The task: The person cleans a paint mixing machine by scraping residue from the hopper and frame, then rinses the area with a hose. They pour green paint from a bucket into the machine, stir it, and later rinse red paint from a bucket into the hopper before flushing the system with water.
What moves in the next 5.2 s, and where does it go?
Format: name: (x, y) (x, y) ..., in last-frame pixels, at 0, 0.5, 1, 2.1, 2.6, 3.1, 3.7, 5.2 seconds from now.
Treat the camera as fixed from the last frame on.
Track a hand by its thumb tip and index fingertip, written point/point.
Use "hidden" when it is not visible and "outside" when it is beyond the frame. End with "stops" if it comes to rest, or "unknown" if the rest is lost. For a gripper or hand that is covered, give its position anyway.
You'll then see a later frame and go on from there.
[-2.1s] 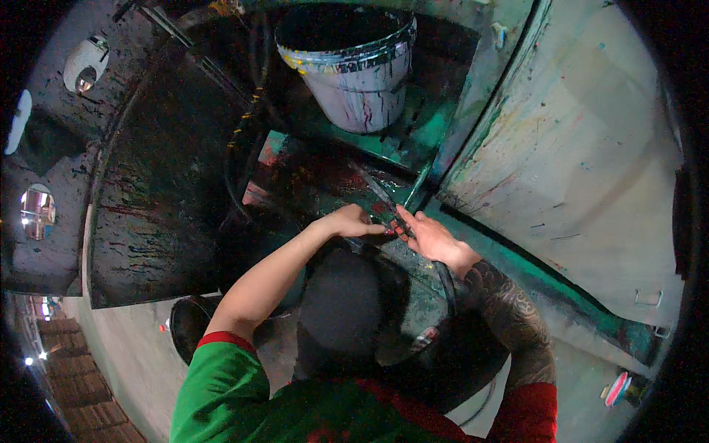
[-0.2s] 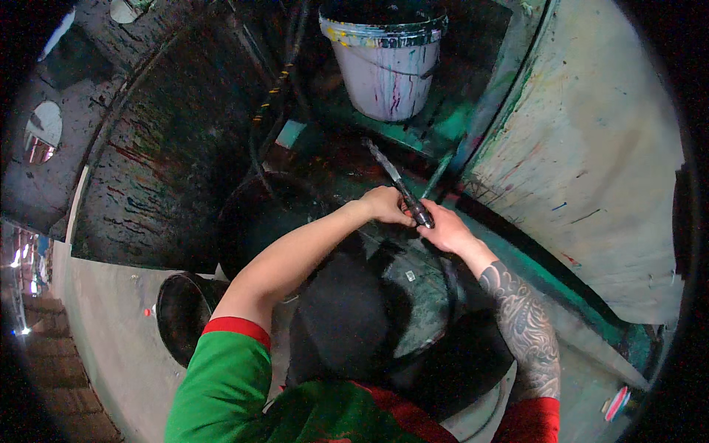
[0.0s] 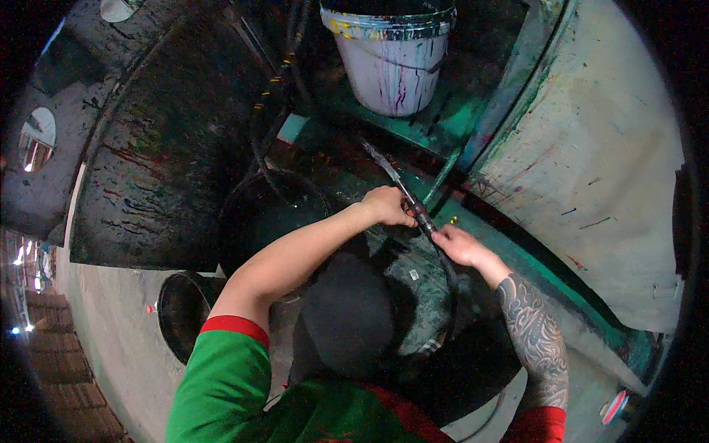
black water hose with nozzle: (425, 224) (461, 242) (378, 314) (323, 335) (310, 341) (340, 370) (303, 344) (288, 395)
left hand: (413, 227)/(401, 217) (420, 212)/(412, 201) (204, 329)/(213, 331) unknown
right hand: (432, 237)/(440, 233) (455, 234)/(455, 236) (203, 369)/(241, 347) (98, 396)/(123, 410) (108, 390)/(129, 386) outside/(158, 442) (208, 369)/(219, 356) outside/(438, 424)

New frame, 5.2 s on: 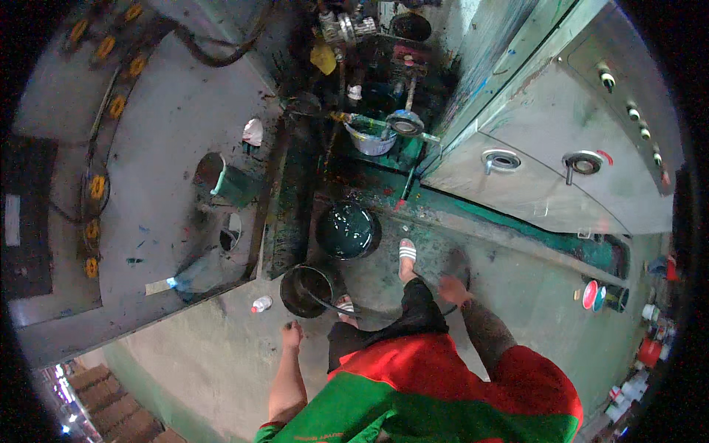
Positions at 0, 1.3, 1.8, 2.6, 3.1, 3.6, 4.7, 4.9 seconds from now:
white bucket of green paint: (371, 135) (371, 135) (383, 123) (392, 140) (403, 182) (451, 261) hidden hidden
left hand: (295, 317)/(299, 322) (331, 144)/(325, 142) (345, 104)/(319, 94) (352, 108)/(348, 98) (328, 163)/(325, 163) (323, 248)/(319, 251) (313, 246)/(320, 250) (315, 252)/(326, 255)
right hand: (439, 288)/(439, 282) (410, 179)/(409, 179) (391, 136)/(386, 138) (407, 161)/(405, 163) (426, 199)/(420, 200) (460, 282)/(454, 281) (370, 222)/(375, 214) (371, 218)/(374, 210)

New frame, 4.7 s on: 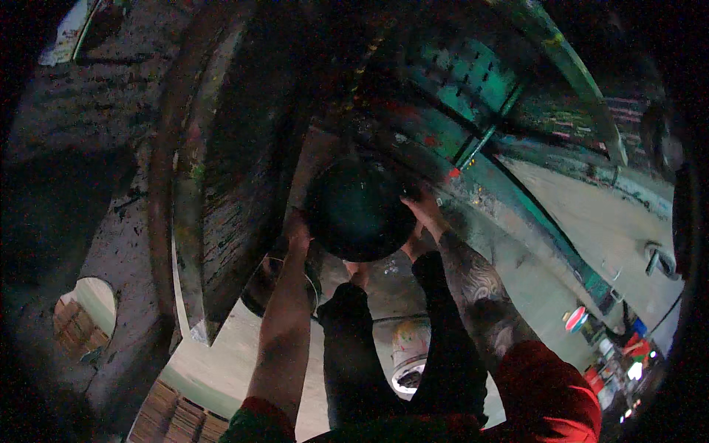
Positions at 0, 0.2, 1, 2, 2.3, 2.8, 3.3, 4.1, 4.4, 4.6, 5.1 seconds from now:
black bucket of dark green water: (359, 208) (366, 210) (486, 97) (486, 85) (496, 71) (501, 66) stops
paint-stained hinged metal door: (227, 177) (227, 177) (227, 177) (227, 177) (240, 152) (273, 165) (370, 165) (432, 99) (440, 102) stops
left hand: (294, 211)/(304, 215) (296, 224)/(313, 228) (385, 86)/(401, 99) (237, 327)/(230, 322) (212, 327)/(194, 320) (267, 348)/(255, 339) (443, 317)/(419, 302) (544, 223)/(520, 214) (384, 332)/(374, 321) (296, 407)/(300, 408) (343, 413)/(345, 414)
right hand: (399, 197)/(408, 181) (406, 196)/(413, 179) (530, 111)/(538, 110) (486, 114)/(489, 110) (490, 129)/(497, 120) (506, 146)/(513, 129) (515, 165)/(531, 137) unknown

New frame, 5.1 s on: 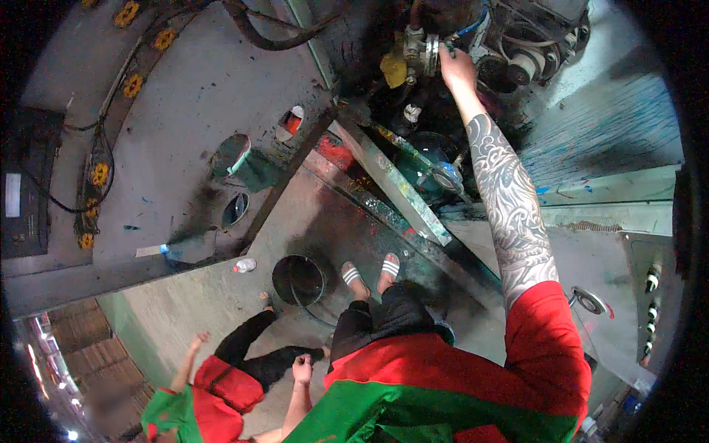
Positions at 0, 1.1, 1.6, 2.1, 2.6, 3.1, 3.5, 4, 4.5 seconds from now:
black water hose with nozzle: (300, 303) (300, 303) (300, 303) (300, 303) (304, 289) (314, 305) (313, 307) (307, 305) (318, 287)
left hand: (307, 355)/(308, 359) (307, 355)/(309, 356) (308, 371)/(309, 372) (278, 340)/(279, 341) (302, 286)/(301, 287) (310, 333)/(310, 331) (310, 338)/(311, 337) (307, 334)/(307, 332) (295, 304)/(297, 302)
right hand: (439, 44)/(448, 54) (443, 41)/(448, 55) (443, 70)/(448, 68) (328, 253)/(318, 260) (323, 279)/(326, 276) (313, 263)/(313, 265) (309, 267)/(312, 270) (310, 265)/(317, 271) (307, 281)/(305, 268)

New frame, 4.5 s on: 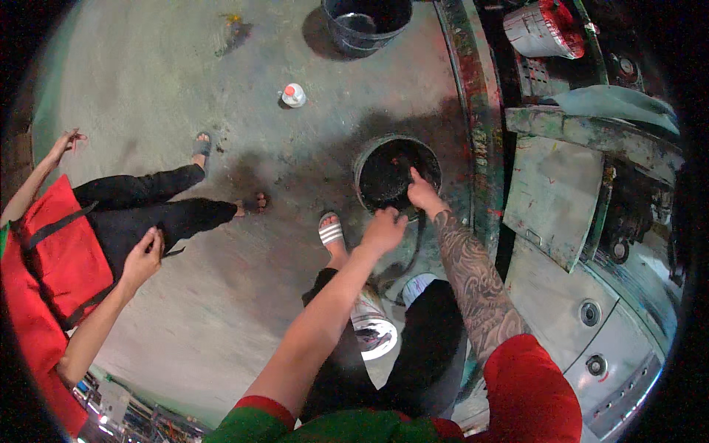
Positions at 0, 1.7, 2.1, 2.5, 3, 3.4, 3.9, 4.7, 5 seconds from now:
black water hose with nozzle: (419, 205) (426, 114) (435, 68) (436, 67) (437, 82) (445, 87) (423, 139) (460, 418) hidden
black bucket with a pale rim: (398, 177) (432, 64) (439, 43) stops
left hand: (401, 214)/(392, 209) (422, 41)/(420, 40) (439, 23)/(436, 14) (385, 30)/(398, 19) (432, 66)/(427, 70) (432, 81)/(434, 72) (435, 130)/(428, 148) (514, 342)/(503, 369) unknown
right hand: (408, 186)/(411, 166) (421, 128)/(434, 111) (437, 73)/(443, 65) (435, 76)/(445, 70) (442, 83)/(454, 72) (453, 97)/(467, 83) (433, 172)/(439, 164) outside unknown

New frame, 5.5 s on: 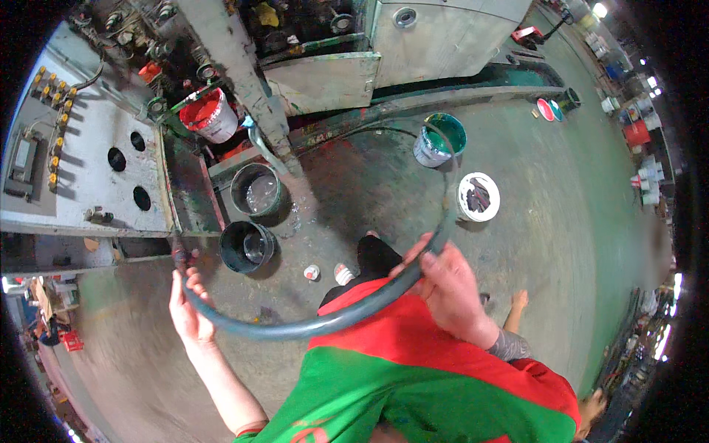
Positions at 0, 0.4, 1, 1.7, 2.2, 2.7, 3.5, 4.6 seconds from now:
black water hose with nozzle: (316, 327) (293, 309) (356, 215) (374, 205) (338, 201) (326, 207) (285, 205) (286, 184)
left hand: (171, 275)/(189, 261) (134, 257)/(148, 254) (253, 210)/(268, 209) (354, 205)/(365, 213) (288, 373)/(292, 377) (234, 303)/(237, 309) (271, 211)/(282, 216) (203, 152)/(199, 159)
right hand: (429, 251)/(422, 234) (401, 267)/(400, 235) (437, 225)/(429, 226) (397, 213)/(392, 202) (364, 202)/(363, 195) (347, 212)/(350, 204) (288, 203)/(299, 202) (297, 187)/(305, 189)

